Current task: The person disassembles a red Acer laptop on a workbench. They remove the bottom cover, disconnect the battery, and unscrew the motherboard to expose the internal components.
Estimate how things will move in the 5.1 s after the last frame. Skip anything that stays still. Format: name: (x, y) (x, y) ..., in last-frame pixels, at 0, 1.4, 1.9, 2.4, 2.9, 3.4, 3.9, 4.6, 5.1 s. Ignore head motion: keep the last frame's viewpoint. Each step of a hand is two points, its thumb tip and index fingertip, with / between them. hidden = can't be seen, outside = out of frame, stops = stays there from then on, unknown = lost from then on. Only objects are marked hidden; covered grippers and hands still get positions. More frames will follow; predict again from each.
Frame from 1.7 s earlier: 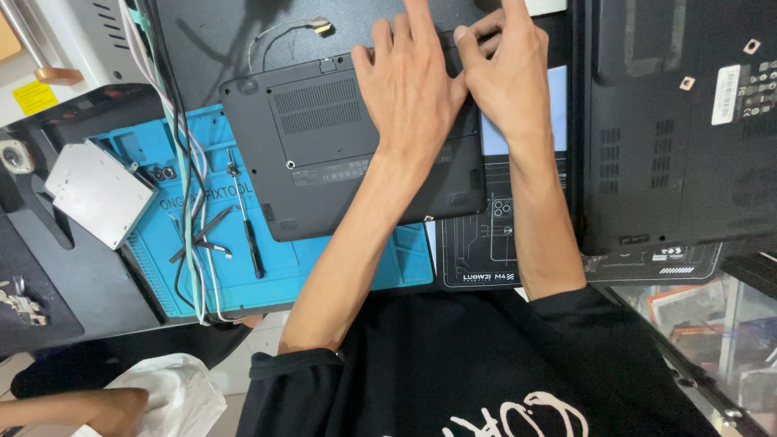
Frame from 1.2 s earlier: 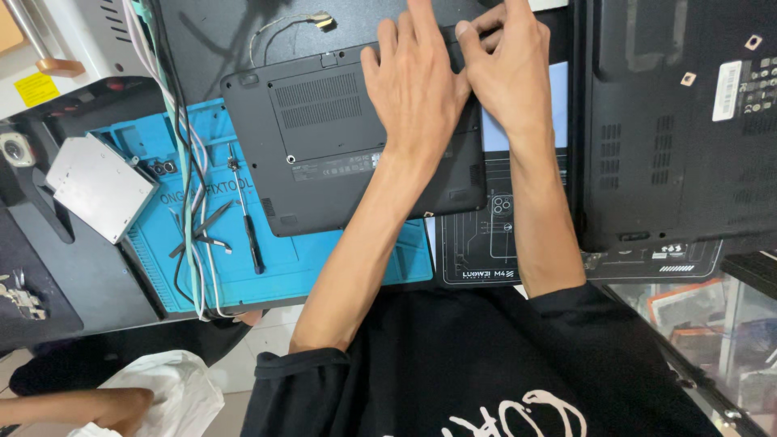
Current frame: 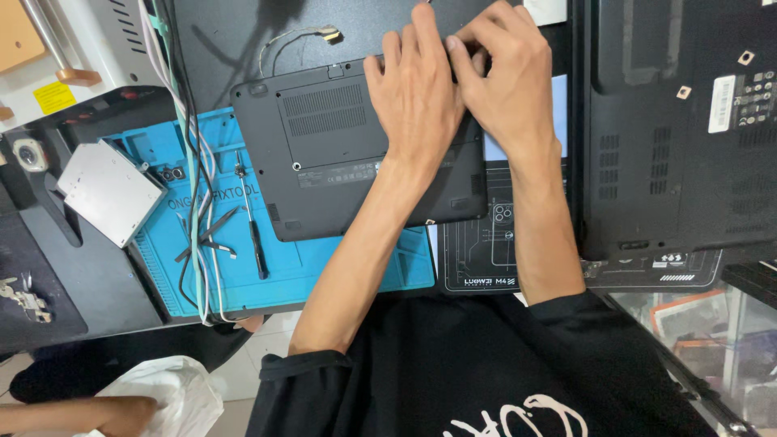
black access panel with foil lining: (347, 119) (345, 120) (344, 120) (344, 119) (348, 118) (335, 121) (331, 120) (386, 115) (346, 125)
left hand: (456, 48)/(423, 6) (460, 49)/(421, 5) (480, 90)/(425, 20) (476, 99)/(429, 34) (479, 58)/(439, 18) (463, 91)/(419, 61) (455, 88)/(407, 61) (282, 112)/(273, 94) (176, 168)/(206, 135)
right hand: (459, 43)/(464, 48) (453, 43)/(467, 55) (471, 41)/(477, 33) (468, 43)/(476, 37) (470, 39)/(483, 39) (448, 72)/(460, 66) (445, 69)/(460, 71) (434, 72)/(457, 76) (426, 129)/(423, 113)

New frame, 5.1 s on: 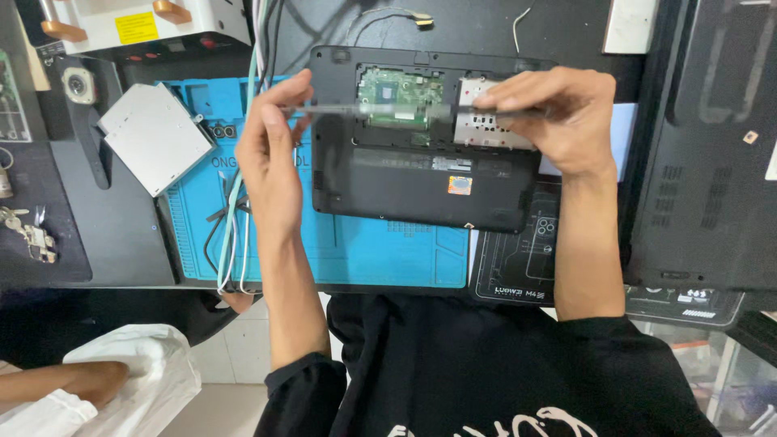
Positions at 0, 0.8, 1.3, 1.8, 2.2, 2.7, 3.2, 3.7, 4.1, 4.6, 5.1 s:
black access panel with foil lining: (415, 110) (208, 182) (217, 172) (217, 179) stops
black laptop bottom cover: (425, 155) (425, 155) (425, 155) (434, 148) (439, 144) (444, 135) (420, 156) (276, 195) (229, 210) (340, 182) (441, 151)
left hand: (269, 110)/(297, 86) (189, 258)/(165, 244) (201, 253)/(152, 245) (336, 187)/(309, 162) (349, 170)/(329, 147) (343, 156)/(310, 127) (293, 187)/(298, 180) (189, 275)/(202, 260) (156, 295)/(167, 283) (199, 235)/(193, 217) (224, 202)/(184, 199)
right hand: (504, 125)/(511, 108) (489, 100)/(495, 66) (506, 81)/(509, 56) (514, 82)/(519, 55) (514, 81)/(520, 52) (550, 66)/(575, 17) (544, 73)/(547, 20) (478, 101)/(474, 70) (343, 199)/(320, 154) (447, 193)/(445, 148) (532, 203)/(538, 156)

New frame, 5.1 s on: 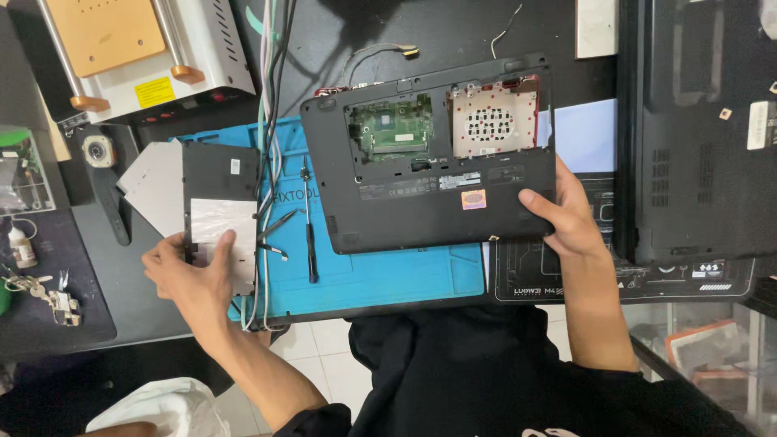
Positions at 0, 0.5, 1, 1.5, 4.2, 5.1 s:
black access panel with foil lining: (222, 216) (153, 236) (432, 202) (513, 165) (735, 143) (735, 143)
black laptop bottom cover: (430, 160) (442, 153) (404, 191) (505, 127) (670, 154) (670, 154)
left hand: (228, 237)/(189, 240) (151, 259)/(148, 254) (401, 182)/(401, 161) (354, 134)/(342, 120) unknown
right hand: (523, 197)/(522, 152) (577, 183)/(579, 140) (516, 210)/(501, 168) (621, 205)/(632, 170) (735, 230)/(770, 218) (533, 139)/(572, 86)

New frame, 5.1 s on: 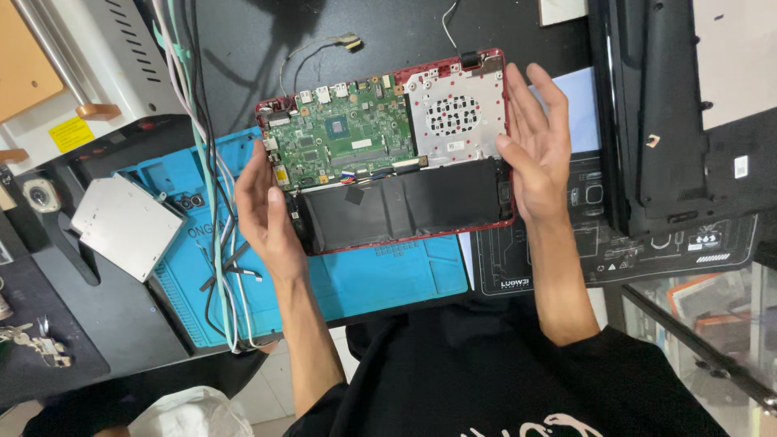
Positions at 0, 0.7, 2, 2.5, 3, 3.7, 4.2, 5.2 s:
red laptop body with motherboard: (388, 155) (387, 155) (368, 168) (365, 171) (377, 168) (370, 170) (373, 163) (373, 163)
black-handled screwdriver: (402, 287) (402, 287) (402, 287) (402, 287) (186, 262) (100, 316) (119, 302) (159, 278)
left hand: (275, 186)/(258, 152) (279, 195)/(270, 163) (289, 241)/(267, 213) (282, 241)/(264, 216) (269, 259)/(259, 264) (222, 292)/(205, 290) (226, 289)/(216, 280) (222, 283)/(231, 263)
right hand: (497, 140)/(534, 73) (504, 139)/(531, 73) (447, 248)/(435, 173) (448, 247)/(437, 173) (432, 246)/(420, 170) (346, 262)/(315, 202) (338, 263)/(308, 202) (342, 255)/(308, 196)

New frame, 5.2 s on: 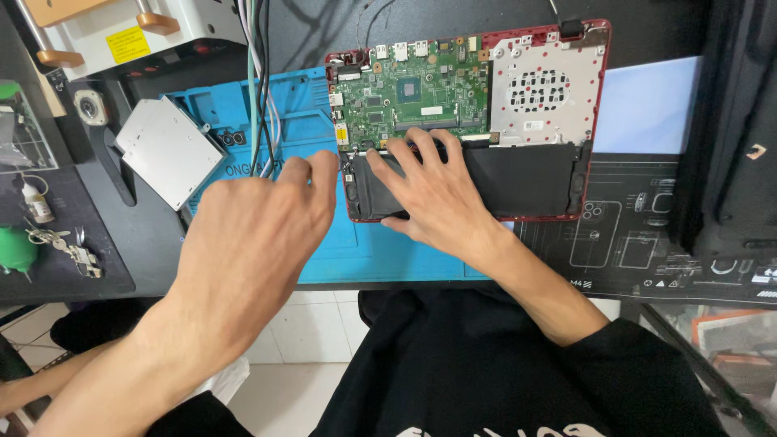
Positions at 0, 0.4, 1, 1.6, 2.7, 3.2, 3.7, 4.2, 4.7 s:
black-handled screwdriver: (339, 169) (341, 170) (340, 171) (338, 172) (335, 169) (325, 191) (328, 187) (408, 165) (577, 147)
left hand: (276, 222)/(290, 203) (287, 216)/(295, 199) (291, 214)/(299, 190) (286, 212)/(290, 195) (272, 222)/(282, 192) (276, 236)/(280, 201) (273, 254)/(287, 193) (377, 185)/(363, 174) (502, 167)/(535, 141)
right hand: (388, 223)/(372, 152) (389, 224)/(371, 154) (388, 223)/(371, 155) (388, 222)/(372, 155) (388, 223)/(373, 151) (392, 185)/(388, 160) (403, 176)/(398, 161) (455, 189)/(458, 143) (545, 212)/(591, 134)

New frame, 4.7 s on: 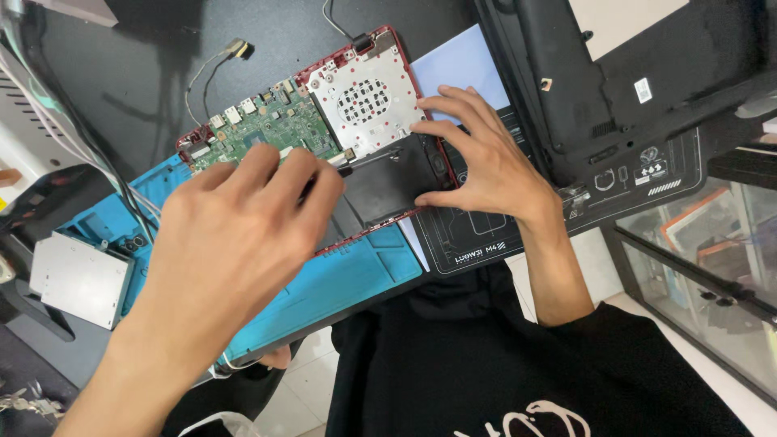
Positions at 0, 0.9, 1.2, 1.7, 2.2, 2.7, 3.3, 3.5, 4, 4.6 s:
black-handled screwdriver: (352, 169) (400, 143) (410, 139) hidden hidden hidden hidden hidden hidden hidden
left hand: (295, 217)/(302, 187) (340, 183)/(344, 169) (364, 186)/(360, 172) (369, 179)/(364, 166) (391, 178)/(384, 170) (410, 149)/(402, 183) (447, 172)/(415, 174) (433, 165)/(411, 166) (421, 148)/(409, 156) (404, 146)/(398, 154)
right hand: (420, 207)/(413, 128) (418, 207)/(415, 132) (420, 208)/(414, 132) (419, 204)/(415, 133) (425, 193)/(416, 130) (425, 171)/(423, 119) (429, 170)/(432, 116) (425, 176)/(435, 115) (424, 187)/(436, 114) (424, 176)/(426, 113)

